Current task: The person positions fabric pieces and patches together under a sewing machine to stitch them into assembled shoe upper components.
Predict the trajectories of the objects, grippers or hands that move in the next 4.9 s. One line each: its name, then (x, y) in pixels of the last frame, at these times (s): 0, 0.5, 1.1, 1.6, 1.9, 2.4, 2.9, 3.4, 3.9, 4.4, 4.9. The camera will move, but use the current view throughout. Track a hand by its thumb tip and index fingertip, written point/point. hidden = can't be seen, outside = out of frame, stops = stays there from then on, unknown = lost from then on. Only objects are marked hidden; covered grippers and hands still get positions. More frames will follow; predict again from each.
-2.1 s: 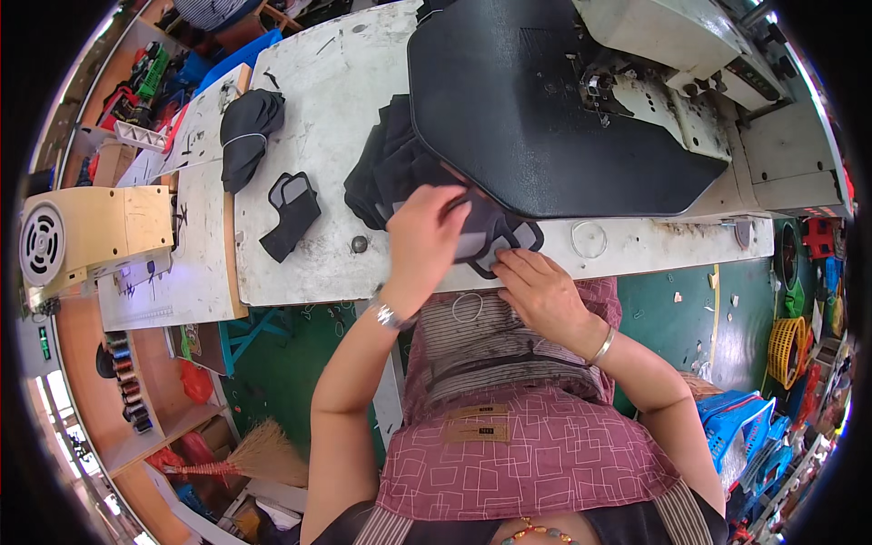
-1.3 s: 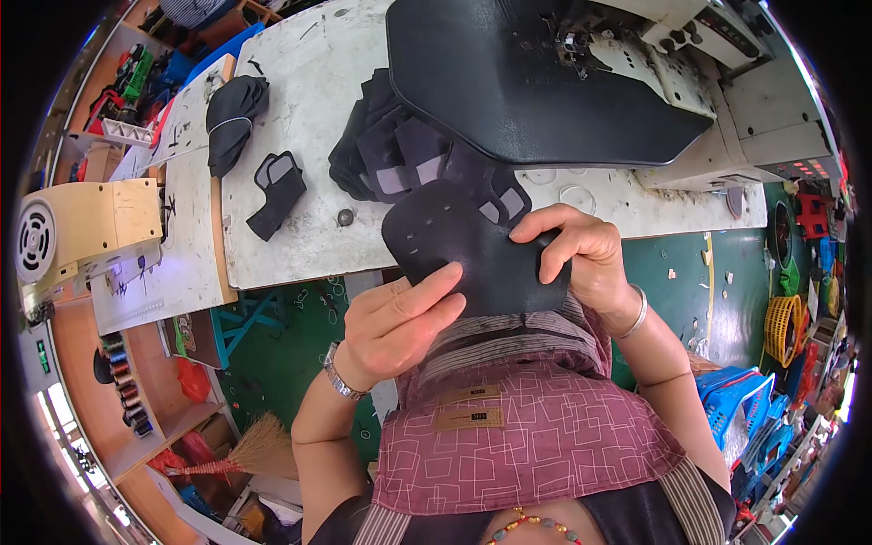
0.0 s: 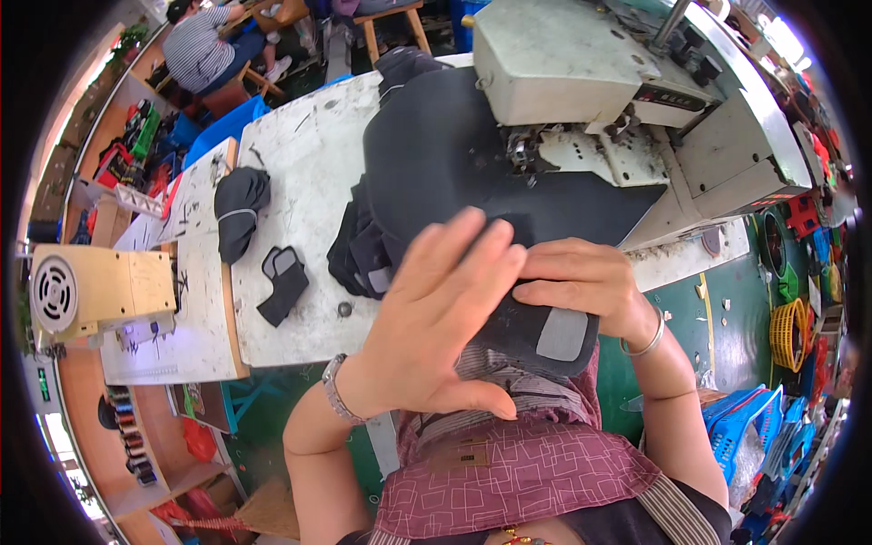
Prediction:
black fabric shoe piece with grey patch: (520, 313) (513, 239) (525, 219) (529, 216) (530, 209) (521, 197) (509, 185) (492, 170) (467, 152) (481, 165) (479, 169)
left hand: (523, 411)/(506, 252) (504, 286)/(488, 203) (524, 267)/(506, 184) (522, 265)/(509, 182) (519, 259)/(511, 185) (507, 241)/(502, 171) (497, 222)/(490, 158) (491, 196)/(490, 141) (489, 180)/(492, 134) (473, 187)/(487, 158) (495, 236)/(495, 169)
right hand: (545, 315)/(522, 291) (568, 272)/(558, 247) (577, 249)/(569, 225) (585, 243)/(578, 221) (586, 237)/(581, 217) (586, 227)/(579, 205) (582, 226)/(569, 207) (573, 232)/(555, 207) (554, 233)/(531, 204) (541, 226)/(527, 197) (543, 224)/(534, 200)

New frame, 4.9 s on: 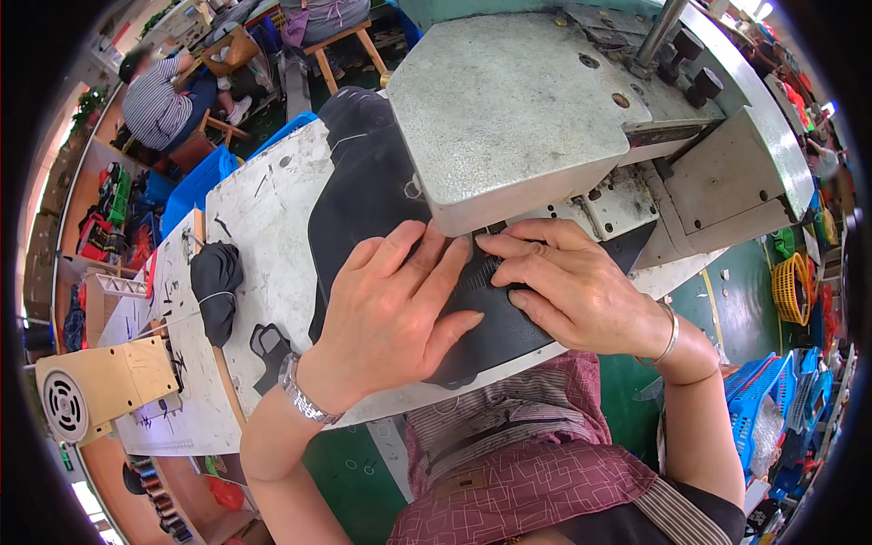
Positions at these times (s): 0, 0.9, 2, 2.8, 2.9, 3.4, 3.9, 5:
black fabric shoe piece with grey patch: (439, 252) (412, 236) (415, 233) (405, 243) (432, 353) (272, 368) stops
black fabric shoe piece with grey patch: hidden hidden hidden hidden hidden (429, 370) (438, 369) (518, 363)
left hand: (467, 319)/(456, 247) (457, 306)/(448, 231) (458, 293)/(445, 235) (428, 324)/(418, 260) (417, 397)/(415, 350) (274, 393)/(255, 370) (418, 373)/(433, 353) (504, 374)/(493, 324)
right hand: (518, 297)/(505, 277) (520, 292)/(512, 279) (520, 307)/(508, 285) (548, 351)/(547, 343) (517, 420)/(507, 417) (423, 449)/(428, 452) (466, 391)/(457, 349) (563, 357)/(554, 345)

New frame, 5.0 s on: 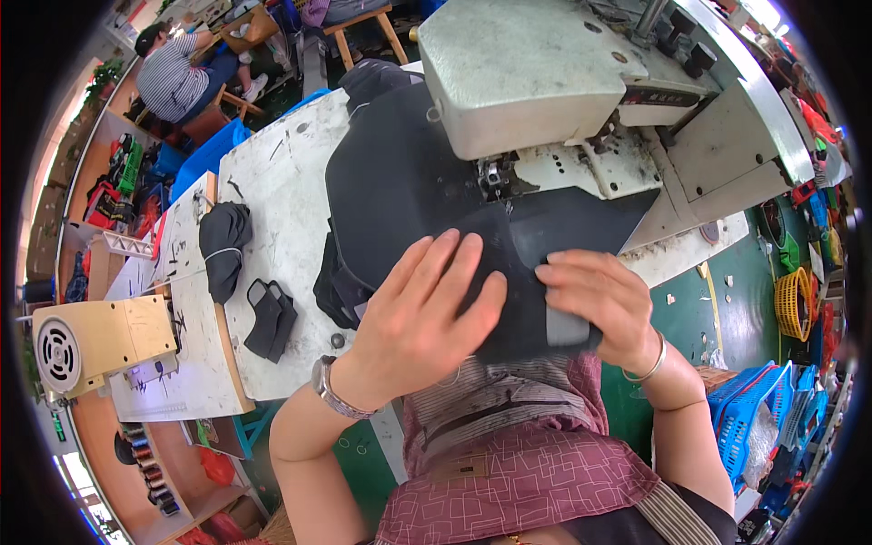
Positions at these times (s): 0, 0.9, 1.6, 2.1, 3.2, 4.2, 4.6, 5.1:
black fabric shoe piece with grey patch: (515, 293) (383, 508) (353, 459) (361, 475) outside outside outside outside
left hand: (501, 324)/(491, 271) outside outside outside outside outside outside outside
right hand: (560, 311)/(551, 294) (372, 459)/(359, 462) (349, 430)/(340, 425) (357, 446)/(350, 439) outside outside (435, 533)/(434, 531) (433, 538)/(420, 536)

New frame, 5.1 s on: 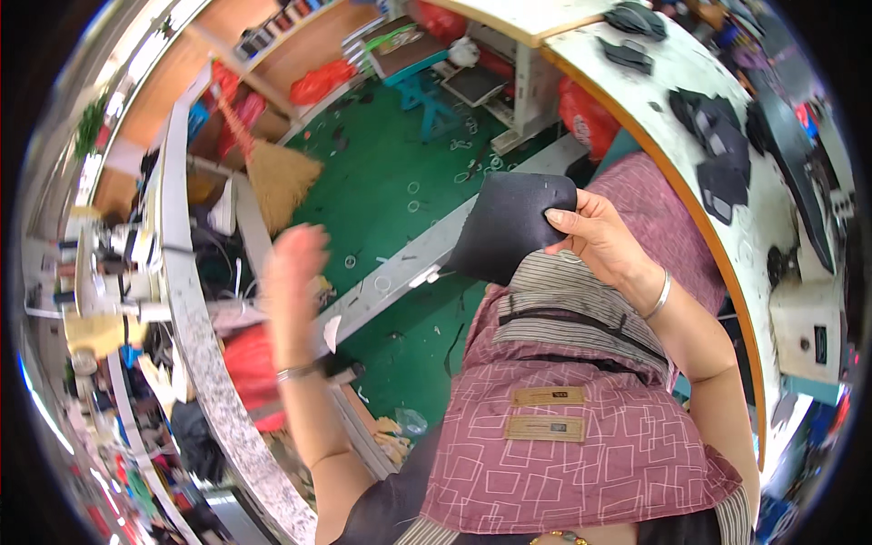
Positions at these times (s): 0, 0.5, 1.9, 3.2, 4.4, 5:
black fabric shoe piece with grey patch: (511, 222) (720, 245) (789, 184) stops
left hand: (299, 252)/(303, 227) (678, 204)/(720, 212) (772, 175)/(787, 166) (773, 177)/(795, 167) stops
right hand: (548, 213)/(533, 201) (729, 269)/(738, 268) (794, 229)/(804, 203) (797, 226)/(806, 205) (802, 221)/(810, 205) (804, 223)/(810, 208)

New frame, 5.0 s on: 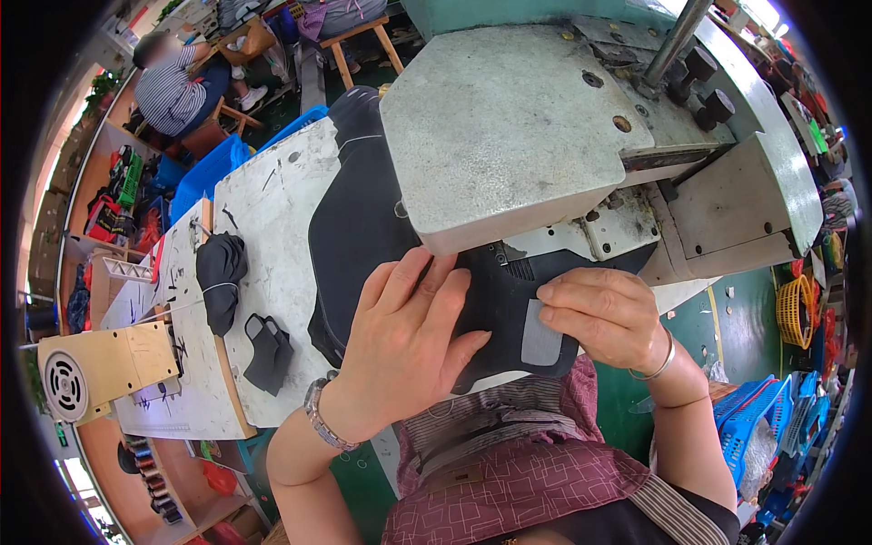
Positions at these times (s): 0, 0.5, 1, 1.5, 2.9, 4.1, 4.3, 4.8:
black fabric shoe piece with grey patch: (493, 308) (484, 287) (462, 274) (436, 250) (429, 253) (413, 258) (405, 245) (391, 210)
left hand: (472, 337)/(464, 273) (454, 315)/(444, 249) (460, 300)/(436, 239) (457, 271)/(458, 217) (436, 296)/(455, 260) (445, 296)/(446, 245) (446, 283)/(436, 246) (426, 247)/(420, 211)
right hand: (558, 324)/(549, 311) (561, 303)/(548, 285) (556, 306)/(538, 285) (529, 316)/(503, 292) (515, 316)/(504, 294) (520, 318)/(517, 305) (516, 317)/(512, 300) (514, 325)/(505, 302)

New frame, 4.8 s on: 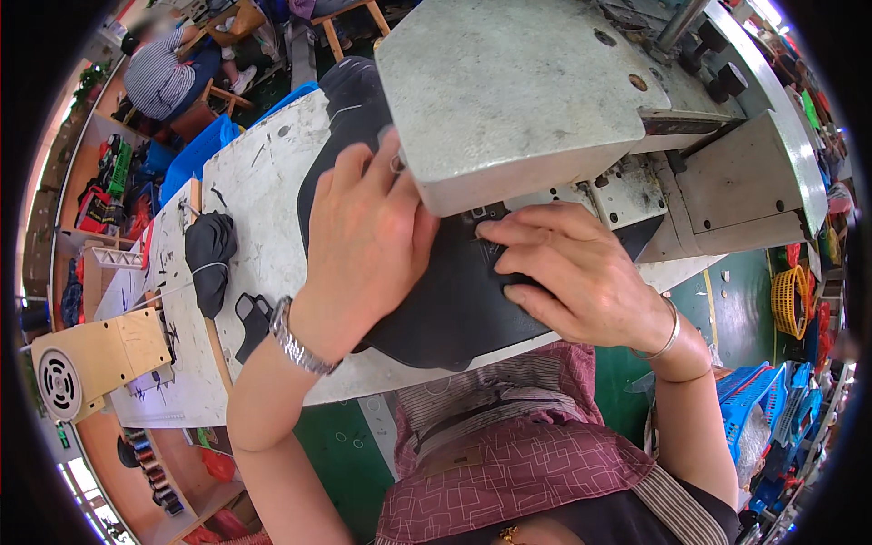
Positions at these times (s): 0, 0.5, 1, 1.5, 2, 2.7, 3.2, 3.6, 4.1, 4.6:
black fabric shoe piece with grey patch: (388, 170) (278, 316) (260, 339) stops
black fabric shoe piece with grey patch: hidden (437, 353) (449, 355) (526, 426) (499, 304) (494, 276) (486, 252) (468, 241) (433, 213) (435, 222)
left hand: (425, 210)/(418, 172) (268, 349)/(268, 308) (435, 381)/(427, 343) (483, 422)/(461, 361) (487, 378)/(462, 275) (490, 332)/(465, 235) (471, 305)/(455, 222) (453, 278)/(436, 213) (453, 236)/(455, 179) (431, 230)/(439, 206)
right hand: (518, 293)/(510, 267) (476, 370)/(460, 339) (492, 367)/(478, 349) (579, 394)/(580, 392) (582, 307)/(560, 297) (567, 299)/(554, 282) (567, 275)/(549, 253) (559, 275)/(538, 250) (535, 289)/(505, 261) (516, 285)/(496, 258)

